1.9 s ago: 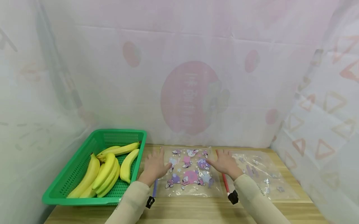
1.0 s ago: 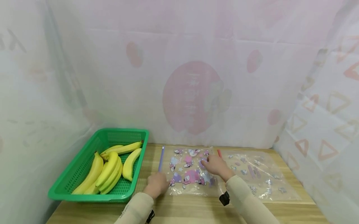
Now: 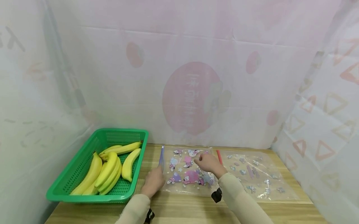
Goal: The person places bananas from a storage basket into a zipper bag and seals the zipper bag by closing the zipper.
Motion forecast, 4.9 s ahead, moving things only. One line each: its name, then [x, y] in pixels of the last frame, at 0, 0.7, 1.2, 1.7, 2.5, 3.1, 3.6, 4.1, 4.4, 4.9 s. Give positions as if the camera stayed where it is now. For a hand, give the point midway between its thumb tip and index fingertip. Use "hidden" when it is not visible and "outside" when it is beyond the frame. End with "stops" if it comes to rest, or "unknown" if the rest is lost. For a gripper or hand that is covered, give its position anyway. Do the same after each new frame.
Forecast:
left hand: [158, 173] [163, 168] [168, 170] [171, 172] [174, 171] [173, 170] [171, 172] [168, 171] [165, 170] [164, 172]
right hand: [192, 162] [182, 156] [176, 151] [173, 150] [174, 153] [174, 152] [174, 153] [173, 152] [175, 152] [176, 149]

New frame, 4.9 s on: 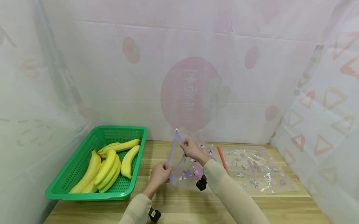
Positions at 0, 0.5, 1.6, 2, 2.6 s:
left hand: [165, 169] [167, 169] [161, 167] [167, 160] [157, 142]
right hand: [176, 146] [175, 146] [185, 142] [181, 142] [182, 144]

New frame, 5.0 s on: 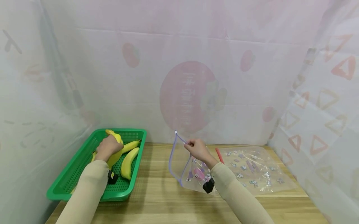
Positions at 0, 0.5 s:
bunch of yellow bananas: [114, 149] [120, 140]
left hand: [114, 147] [119, 132]

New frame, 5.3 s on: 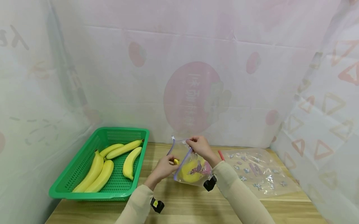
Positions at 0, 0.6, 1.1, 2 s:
left hand: [175, 163] [177, 162] [175, 160] [149, 140]

